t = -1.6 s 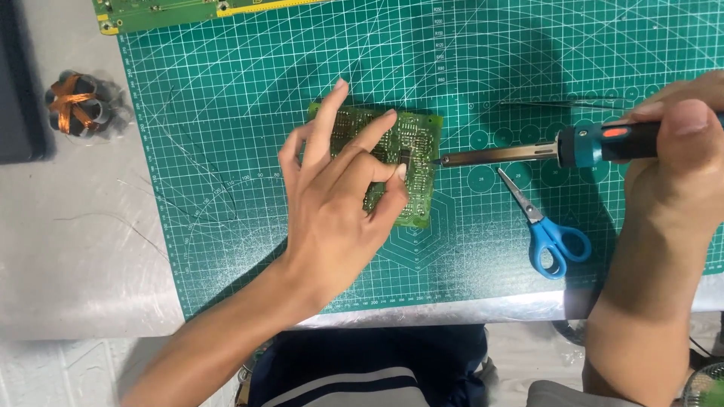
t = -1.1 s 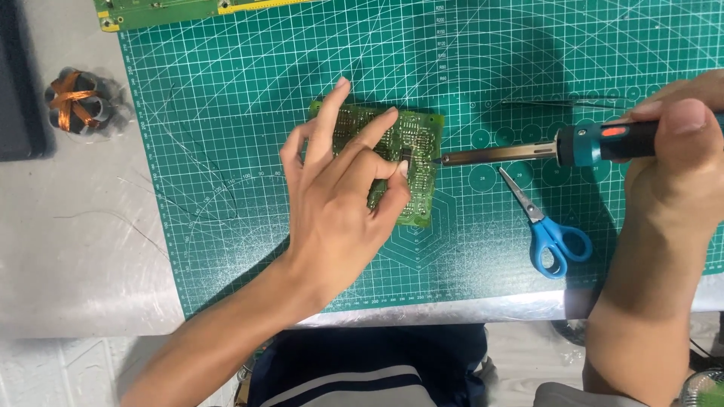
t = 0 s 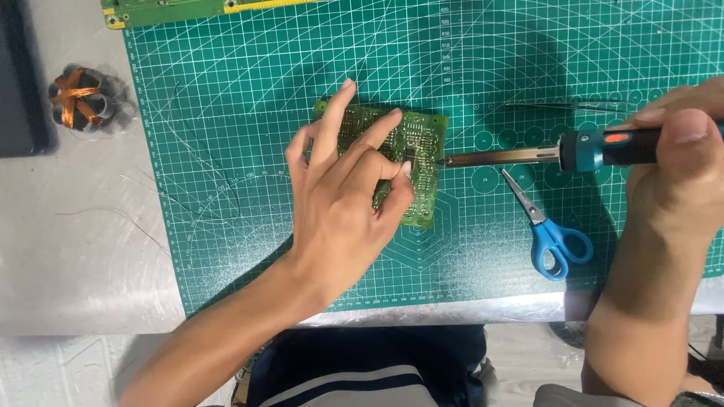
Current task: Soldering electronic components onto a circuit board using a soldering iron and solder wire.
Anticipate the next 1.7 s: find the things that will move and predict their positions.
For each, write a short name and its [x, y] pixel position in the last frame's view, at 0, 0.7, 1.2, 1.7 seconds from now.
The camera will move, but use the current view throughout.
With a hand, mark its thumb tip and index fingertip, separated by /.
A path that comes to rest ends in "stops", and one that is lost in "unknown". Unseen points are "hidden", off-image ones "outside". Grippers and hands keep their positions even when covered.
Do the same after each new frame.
teal and black soldering iron: [587, 150] [589, 150] [593, 147] [603, 140]
right hand: [685, 115]/[643, 126] [685, 117]/[644, 121] [696, 115]/[648, 120] [709, 107]/[663, 112]

